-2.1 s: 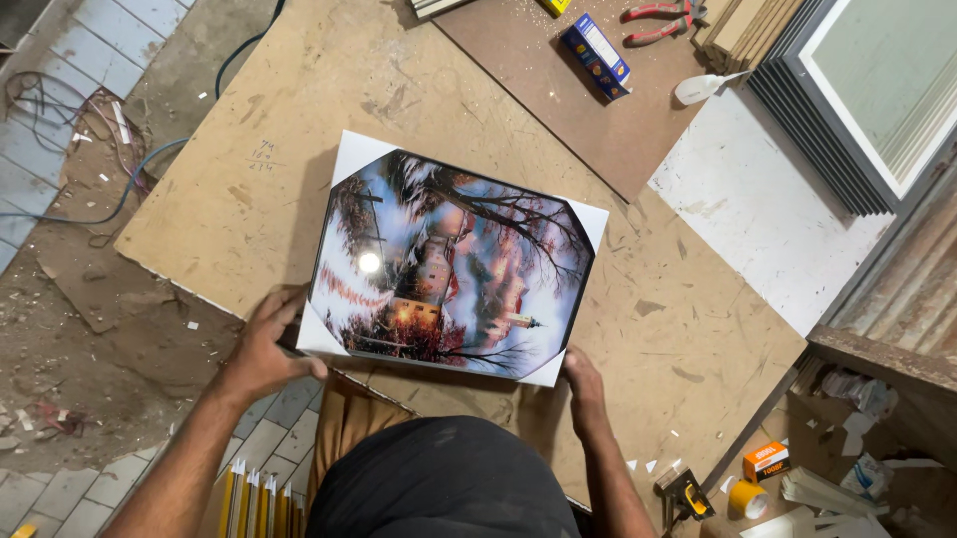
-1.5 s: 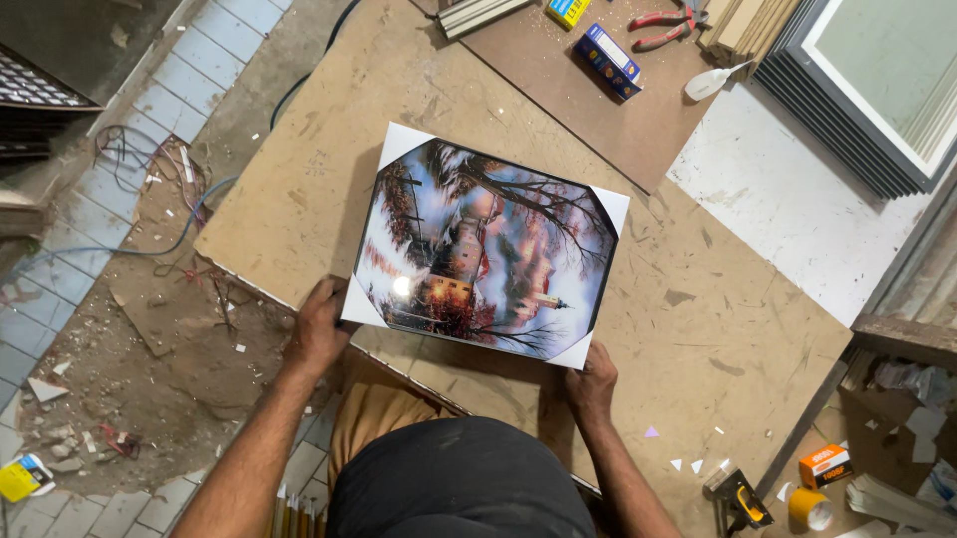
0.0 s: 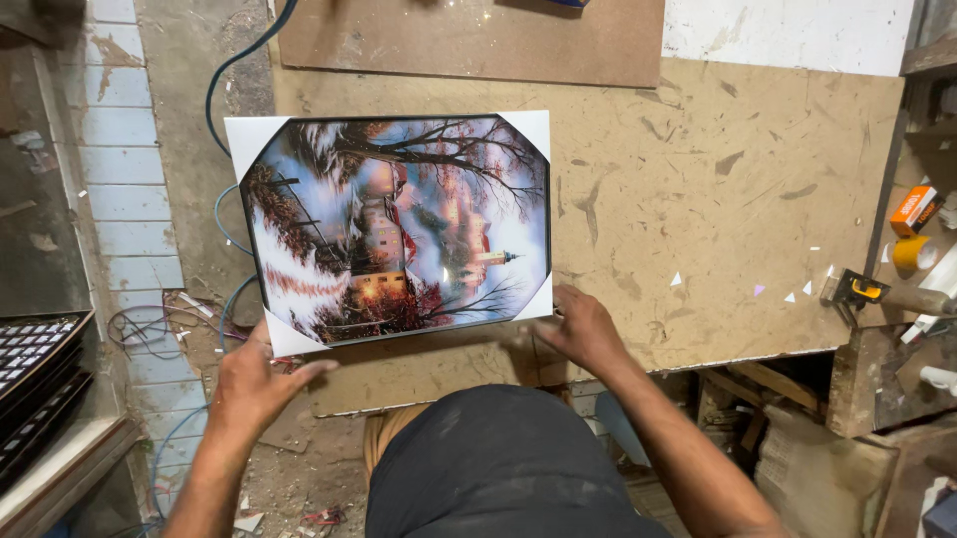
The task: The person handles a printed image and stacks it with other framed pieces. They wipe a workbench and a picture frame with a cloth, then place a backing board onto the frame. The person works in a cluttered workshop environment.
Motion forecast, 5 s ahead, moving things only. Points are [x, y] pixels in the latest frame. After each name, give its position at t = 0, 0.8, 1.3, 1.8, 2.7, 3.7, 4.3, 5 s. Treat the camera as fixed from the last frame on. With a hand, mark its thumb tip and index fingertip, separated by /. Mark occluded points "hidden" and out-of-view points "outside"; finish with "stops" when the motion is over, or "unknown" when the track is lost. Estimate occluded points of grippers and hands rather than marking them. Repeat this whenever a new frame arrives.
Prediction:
stack of black framed pictures with white corner protectors: [393, 227] [394, 228] [393, 230] [393, 228] [409, 207] [422, 288] [416, 294] [388, 309]
left hand: [322, 367]/[292, 322] [307, 317]/[261, 259] [241, 131]/[262, 171] [240, 128]/[269, 166] [228, 235]/[181, 131] [291, 322]/[245, 245] [286, 317]/[237, 229] [202, 430]/[83, 293]
right hand: [535, 322]/[539, 295] [529, 280]/[543, 255] [537, 107]/[530, 154] [537, 101]/[531, 148] [629, 204]/[603, 176] [540, 280]/[550, 224] [590, 406]/[745, 259] [502, 372]/[555, 241]

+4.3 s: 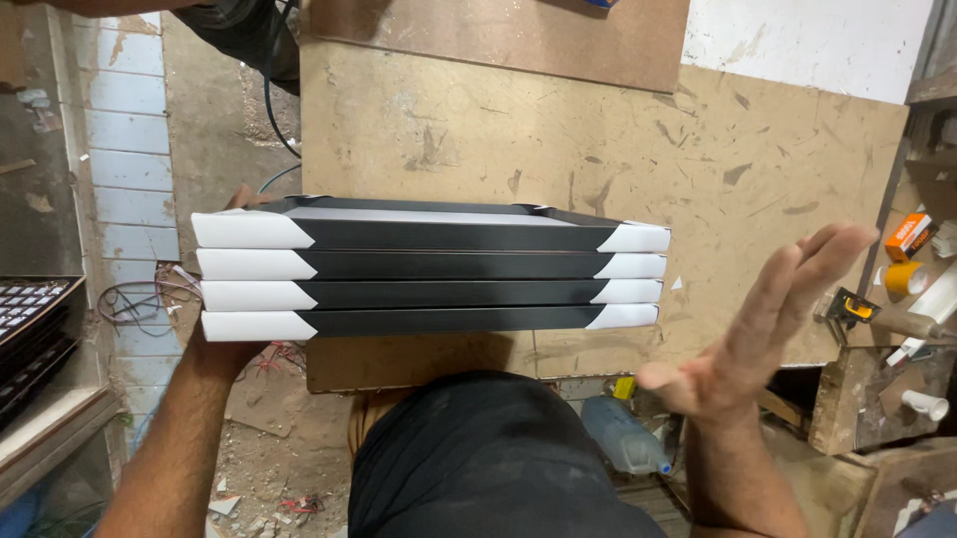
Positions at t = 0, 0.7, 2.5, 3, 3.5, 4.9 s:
stack of black framed pictures with white corner protectors: [434, 269] [396, 281] [404, 280] [395, 267] [430, 284] [437, 241]
left hand: [305, 280]/[264, 188] [232, 370]/[127, 221] [262, 241]/[266, 190] [215, 268]/[245, 234] [176, 255]/[230, 225] [307, 305]/[276, 213]
right hand: [610, 378]/[778, 234] [518, 347]/[582, 220] [493, 319]/[553, 219] [496, 299]/[548, 197] [480, 338]/[490, 296] [575, 289]/[591, 249]

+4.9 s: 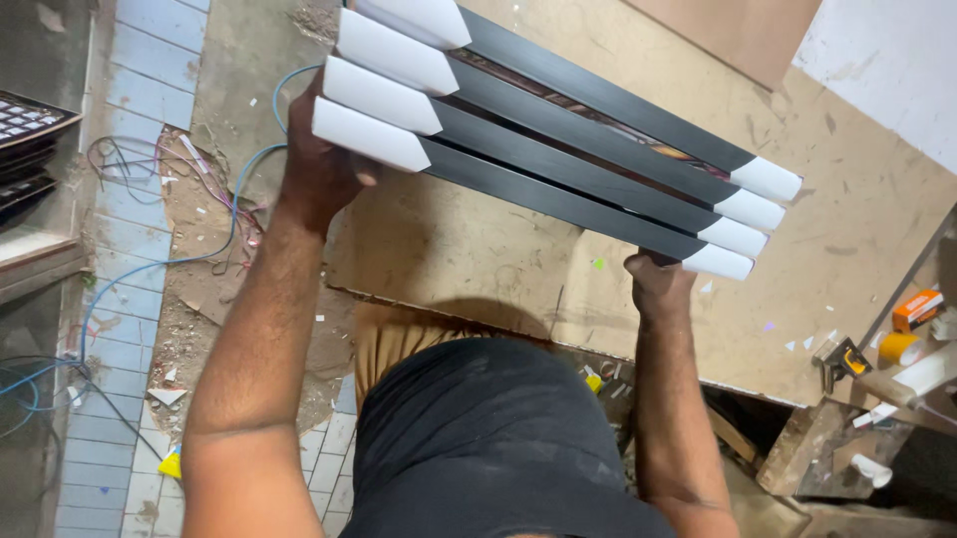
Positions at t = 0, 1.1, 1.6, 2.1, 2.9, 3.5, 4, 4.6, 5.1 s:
stack of black framed pictures with white corner protectors: [546, 142] [481, 425] outside outside outside hidden hidden hidden hidden
left hand: [395, 162]/[380, 54] [451, 535]/[326, 534] outside outside outside outside unknown
right hand: [633, 255]/[657, 221] [608, 306]/[596, 253] [439, 470]/[435, 437] outside outside outside [807, 420]/[753, 391] [814, 444]/[798, 426] [837, 359]/[836, 348]

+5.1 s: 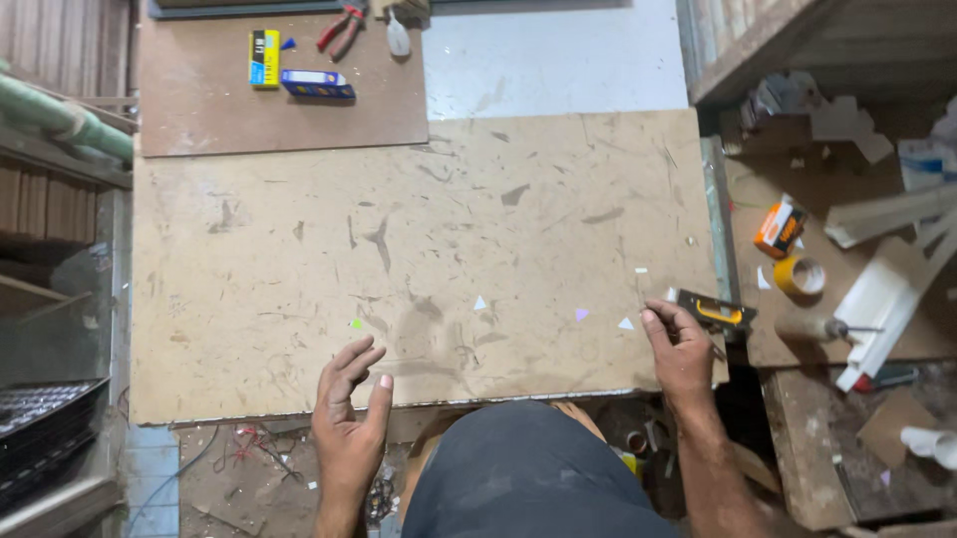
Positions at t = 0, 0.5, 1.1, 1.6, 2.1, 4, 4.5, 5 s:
left hand: [386, 380]/[377, 350] [273, 471]/[246, 460] outside outside outside unknown
right hand: [645, 316]/[646, 306] [407, 216]/[415, 122] [282, 322]/[278, 235] [321, 341]/[340, 290] [347, 328]/[354, 268] unknown

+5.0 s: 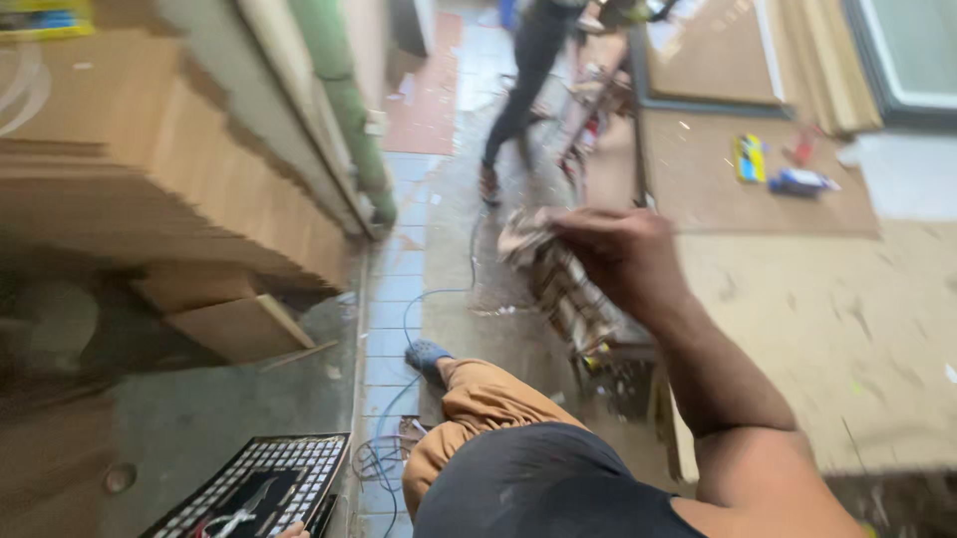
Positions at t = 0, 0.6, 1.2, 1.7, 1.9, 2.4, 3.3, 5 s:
plaid cloth: [556, 281] [774, 509] outside [945, 511] [904, 507] outside [908, 456] hidden
left hand: [306, 505]/[304, 502] outside/[756, 480] outside [879, 440]/[861, 430] [885, 425]/[860, 410] [724, 528]/[699, 525] outside [849, 396]/[824, 363]
right hand: [562, 237]/[553, 219] [809, 530]/[797, 509] outside unknown

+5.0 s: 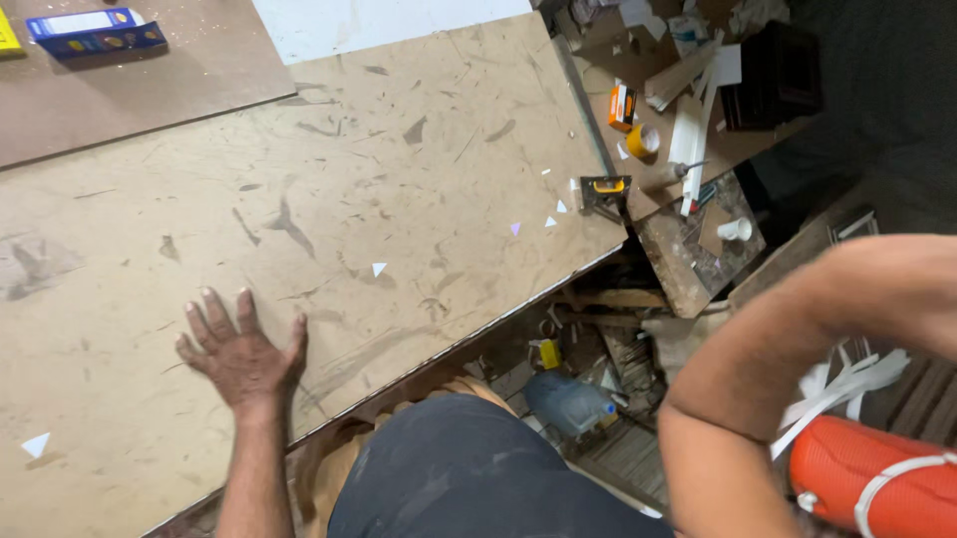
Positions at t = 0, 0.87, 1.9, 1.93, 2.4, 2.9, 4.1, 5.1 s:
plaid cloth: hidden [588, 235] [672, 173] [654, 190] [454, 387] hidden [337, 191] [363, 199]
left hand: [295, 321]/[245, 297] [274, 318]/[241, 311] [331, 278]/[270, 262] [361, 277]/[307, 252] [343, 386]/[342, 385] [234, 452]/[225, 446] outside outside

